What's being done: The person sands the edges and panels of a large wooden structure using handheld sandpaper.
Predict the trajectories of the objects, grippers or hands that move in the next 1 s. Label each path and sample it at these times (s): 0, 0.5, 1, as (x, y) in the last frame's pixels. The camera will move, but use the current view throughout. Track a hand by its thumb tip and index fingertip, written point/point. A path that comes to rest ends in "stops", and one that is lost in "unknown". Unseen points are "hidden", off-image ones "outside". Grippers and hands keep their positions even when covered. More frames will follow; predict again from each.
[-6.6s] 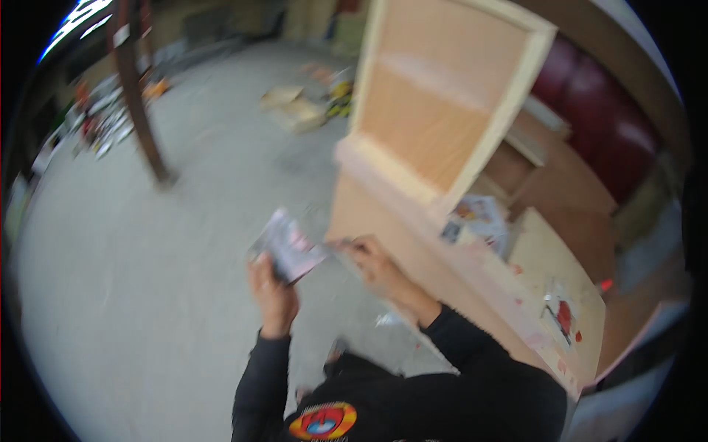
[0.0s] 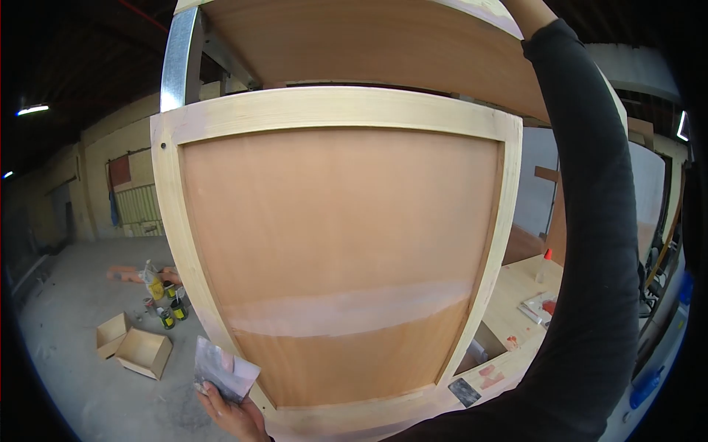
metal putty scraper with pink filler: hidden (327, 327) (271, 320)
metal putty scraper with pink filler: hidden (374, 311) (398, 265)

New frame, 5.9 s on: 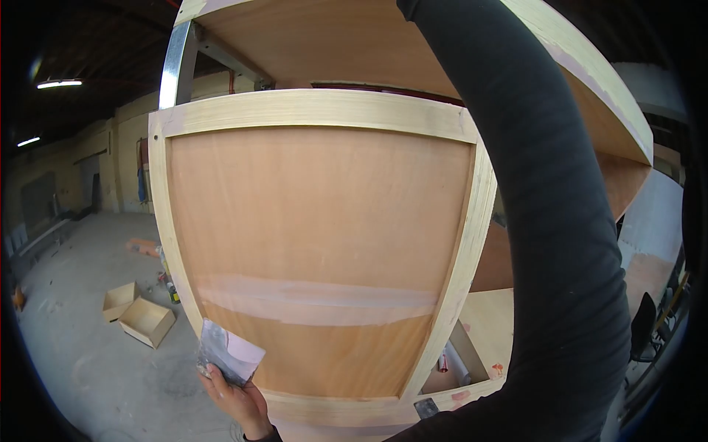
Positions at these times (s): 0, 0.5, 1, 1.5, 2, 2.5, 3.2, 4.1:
metal putty scraper with pink filler: hidden hidden (290, 344) (344, 287) (204, 323) (200, 426) (169, 439) (83, 297)
metal putty scraper with pink filler: hidden hidden hidden (382, 263) (305, 282) (268, 428) outside (110, 319)

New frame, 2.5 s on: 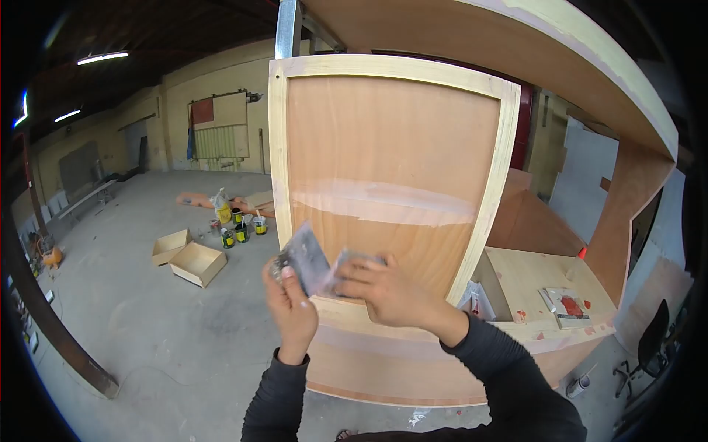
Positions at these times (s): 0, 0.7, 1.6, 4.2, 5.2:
metal putty scraper with pink filler: (303, 260) (239, 317) (181, 196) (237, 166) (232, 179)
metal putty scraper with pink filler: (352, 272) (254, 317) (220, 201) hidden outside
left hand: (286, 268)/(286, 255) (225, 316)/(229, 308) (167, 199)/(173, 193) (225, 166)/(230, 163) (220, 177)/(226, 172)
right hand: (373, 291)/(340, 285) (281, 340)/(247, 317) (235, 222)/(210, 202) outside outside

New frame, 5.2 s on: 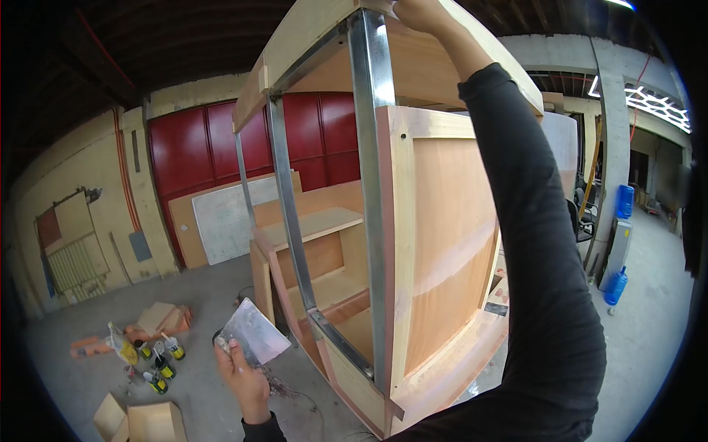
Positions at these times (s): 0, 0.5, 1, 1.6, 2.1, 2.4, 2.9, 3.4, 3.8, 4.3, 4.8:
metal putty scraper with pink filler: (252, 334) (294, 336) (205, 344) (234, 286) (222, 294) (191, 320) (244, 391) (262, 394) (260, 373) (300, 413) (413, 403)
metal putty scraper with pink filler: (378, 6) (283, 314) (297, 304) (288, 234) (260, 286) (273, 279) (413, 30) (343, 70) (282, 382) (374, 391) (465, 362)
left hand: (232, 342)/(228, 329) (271, 342)/(275, 325) (189, 371)/(187, 344) (209, 300)/(206, 282) (197, 303)/(196, 286) (159, 339)/(156, 320) (221, 398)/(218, 385) (241, 403)/(240, 388) (254, 389)/(251, 371) (286, 432)/(278, 422) (412, 427)/(388, 419)
right hand: (372, 3)/outside (350, 311)/(287, 315) (348, 309)/(294, 307) (337, 241)/(281, 246) (303, 303)/(260, 297) (311, 289)/(267, 274) (424, 26)/outside (366, 109)/(321, 67) (327, 392)/(281, 396) (397, 403)/(374, 395) (482, 376)/(466, 377)

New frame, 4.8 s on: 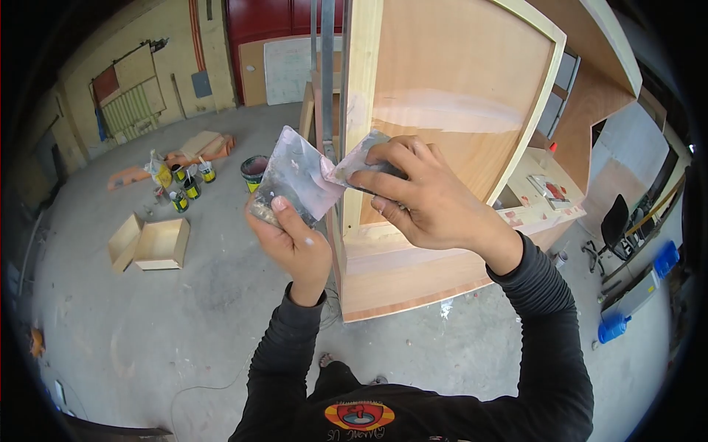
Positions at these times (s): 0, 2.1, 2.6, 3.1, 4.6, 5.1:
metal putty scraper with pink filler: (297, 179) hidden hidden (269, 120) hidden hidden

